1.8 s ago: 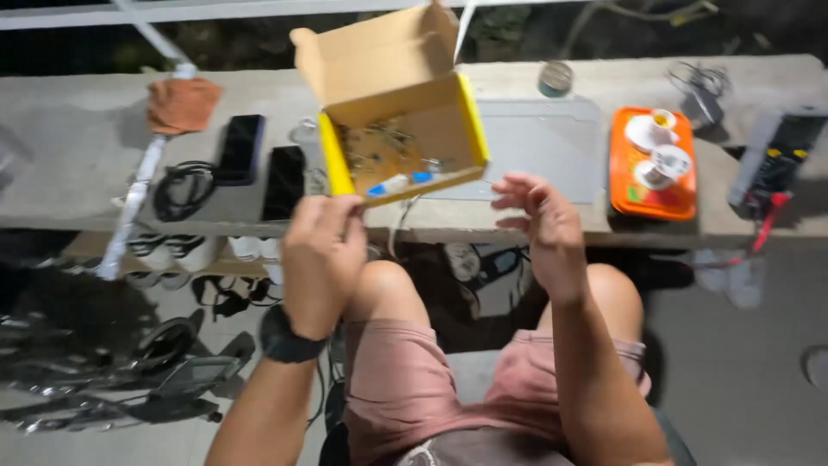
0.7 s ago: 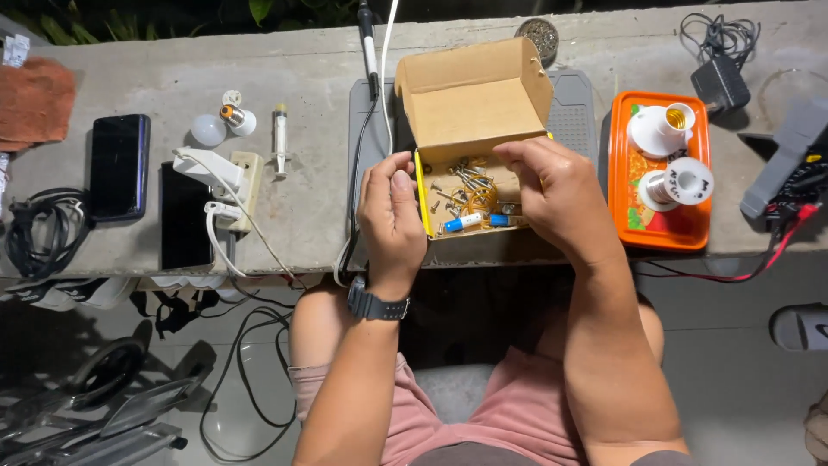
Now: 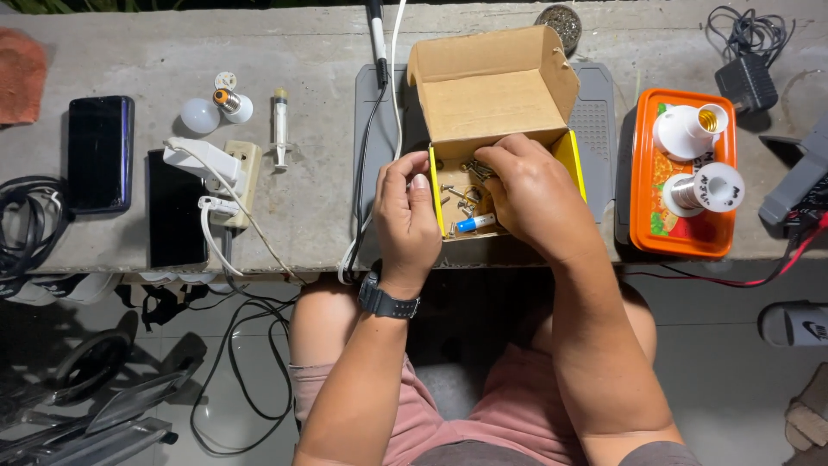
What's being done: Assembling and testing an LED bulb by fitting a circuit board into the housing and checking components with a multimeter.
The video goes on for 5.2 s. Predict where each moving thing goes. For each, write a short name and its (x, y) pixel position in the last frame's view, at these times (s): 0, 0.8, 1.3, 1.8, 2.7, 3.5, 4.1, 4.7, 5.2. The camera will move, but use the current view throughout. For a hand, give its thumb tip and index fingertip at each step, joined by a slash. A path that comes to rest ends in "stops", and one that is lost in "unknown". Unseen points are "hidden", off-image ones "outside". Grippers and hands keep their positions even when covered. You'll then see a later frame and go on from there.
white lamp socket with brass thread: (690, 129) (690, 129) (690, 129) (690, 129) (690, 129) (690, 129) (678, 122) (691, 105) (513, 181)
left hand: (414, 176)/(425, 154) (420, 178)/(427, 155) (419, 178)/(428, 154) (421, 178)/(429, 154) (420, 181)/(429, 158) (483, 178)/(485, 150) (661, 120)/(679, 104) (685, 124)/(706, 74) (483, 171)/(513, 153)
right hand: (490, 184)/(479, 158) (488, 188)/(475, 167) (485, 182)/(472, 170) (479, 190)/(466, 186) (470, 207)/(473, 213) (569, 180)/(557, 173) (744, 150)/(750, 142) (726, 153)/(744, 138) (560, 187)/(573, 172)

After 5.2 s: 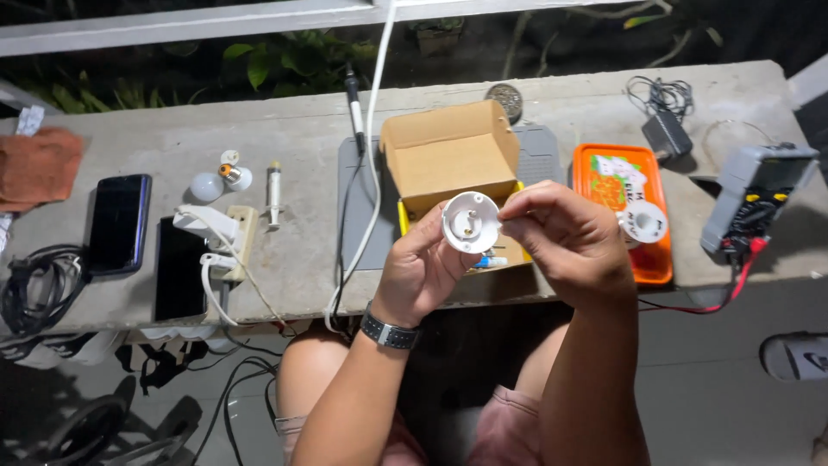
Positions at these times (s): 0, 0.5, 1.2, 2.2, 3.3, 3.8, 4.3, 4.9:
white lamp socket with brass thread: (471, 223) (456, 220) (433, 211) (379, 195) (429, 214) (433, 214) (437, 214) (440, 213)
left hand: (444, 216)/(470, 199) (434, 226)/(444, 205) (398, 214)/(425, 200) (358, 199)/(399, 196) (400, 208)/(427, 200) (406, 212)/(427, 195) (421, 218)/(428, 195) (424, 218)/(426, 194)
right hand: (501, 224)/(508, 210) (469, 214)/(467, 205) (468, 207)/(468, 195) (426, 214)/(414, 207) (449, 201)/(445, 204) (451, 197)/(449, 201) (456, 193)/(454, 202) (452, 204)/(447, 201)

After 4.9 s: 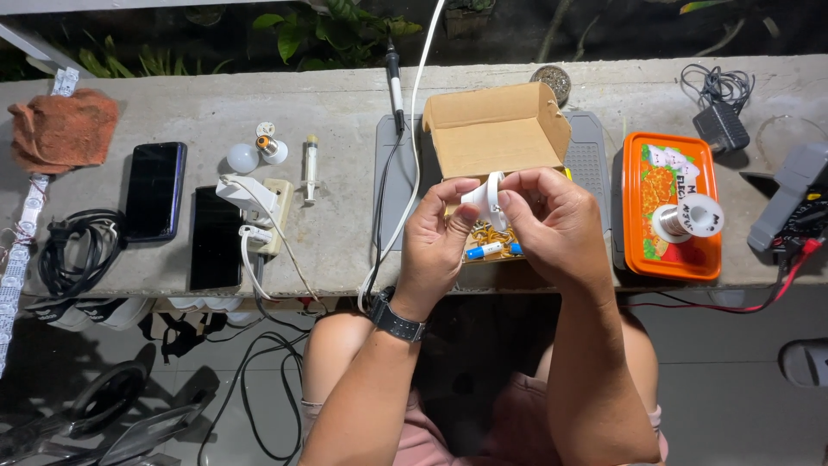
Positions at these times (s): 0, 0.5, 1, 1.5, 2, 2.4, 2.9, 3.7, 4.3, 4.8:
white lamp socket with brass thread: (488, 201) (488, 200) (489, 199) (487, 197) (488, 198) (488, 196) (489, 196) (452, 178) (418, 166) (445, 175)
left hand: (470, 206)/(471, 181) (474, 208)/(472, 181) (476, 209)/(474, 182) (476, 208)/(474, 182) (477, 209)/(476, 182) (477, 208)/(474, 182) (478, 208)/(475, 183) (417, 185)/(442, 171) (398, 181)/(445, 170) (413, 182)/(435, 167)
right hand: (500, 193)/(496, 188) (502, 187)/(500, 181) (508, 184)/(504, 190) (506, 190)/(498, 182) (509, 186)/(506, 189) (504, 193)/(498, 185) (509, 183)/(504, 190) (551, 171)/(545, 174) (436, 230)/(429, 226) (448, 231)/(450, 229)

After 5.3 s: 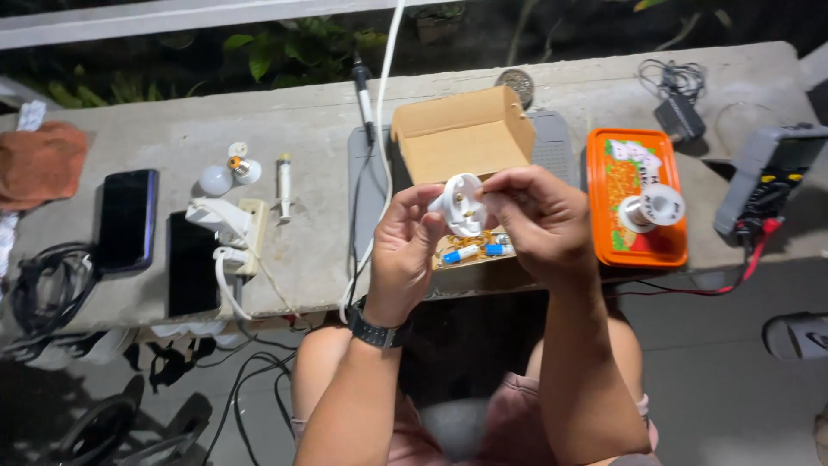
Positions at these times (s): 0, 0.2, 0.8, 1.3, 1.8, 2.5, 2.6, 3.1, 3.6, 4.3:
left hand: (433, 213)/(435, 187) (435, 217)/(434, 189) (444, 221)/(437, 191) stops
right hand: (487, 195)/(487, 183) (483, 194)/(482, 187) (473, 202)/(473, 191) (475, 200)/(474, 189) (473, 197)/(475, 194) (474, 194)/(475, 194) (478, 192)/(478, 201) (484, 191)/(475, 191) (508, 188)/(480, 194) (508, 192)/(474, 191)

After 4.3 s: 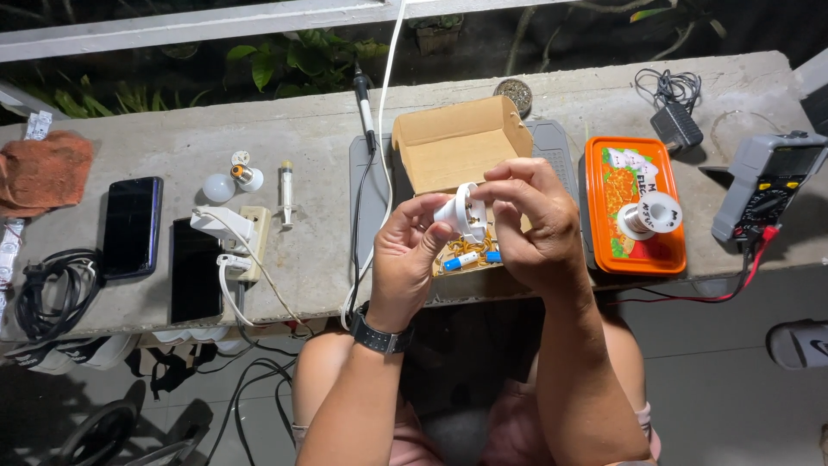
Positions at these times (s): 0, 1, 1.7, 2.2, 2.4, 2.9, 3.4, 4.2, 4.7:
white lamp socket with brass thread: (462, 212) (439, 224) (449, 217) (460, 234) (456, 230) (455, 227) (456, 228) (458, 227) (465, 235)
left hand: (447, 225)/(443, 197) (405, 207)/(439, 216) (405, 210)/(439, 220) (417, 214)/(448, 226) (412, 211)/(446, 225) (422, 205)/(455, 217) (424, 212)/(451, 226) (421, 207)/(457, 217) (437, 213)/(464, 229)
right hand: (507, 201)/(474, 200) (476, 207)/(469, 203) (474, 212)/(468, 210) (481, 207)/(482, 217) (481, 215)/(479, 214) (478, 212)/(471, 224) (480, 209)/(471, 221) (480, 212)/(470, 213) (473, 225)/(477, 229)

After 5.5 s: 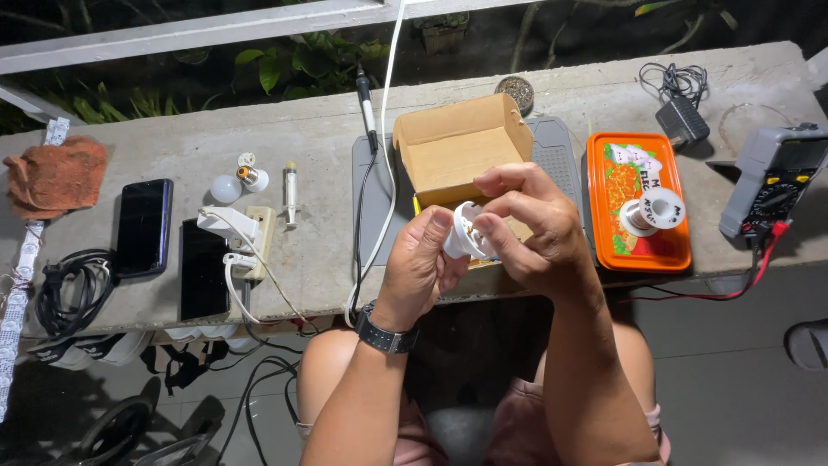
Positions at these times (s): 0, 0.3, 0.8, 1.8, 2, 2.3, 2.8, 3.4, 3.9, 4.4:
white lamp socket with brass thread: (467, 232) (466, 232) (466, 232) (465, 233) (467, 235) (465, 235) (467, 228) (457, 223) (379, 225) (306, 234)
left hand: (441, 211)/(463, 229) (441, 209)/(463, 228) (441, 208)/(462, 230) (440, 209)/(461, 230) (443, 211)/(464, 230) (440, 211)/(463, 231) (434, 213)/(458, 223) (449, 213)/(441, 188) (374, 226)/(362, 201) (305, 236)/(290, 215)
right hand: (481, 216)/(481, 225) (477, 219)/(479, 226) (470, 230)/(472, 227) (471, 227)/(481, 230) (473, 229)/(476, 229) (475, 228)/(475, 229) (496, 218)/(483, 207) (462, 256)/(459, 189) (419, 261)/(413, 195) (376, 255)/(367, 221)

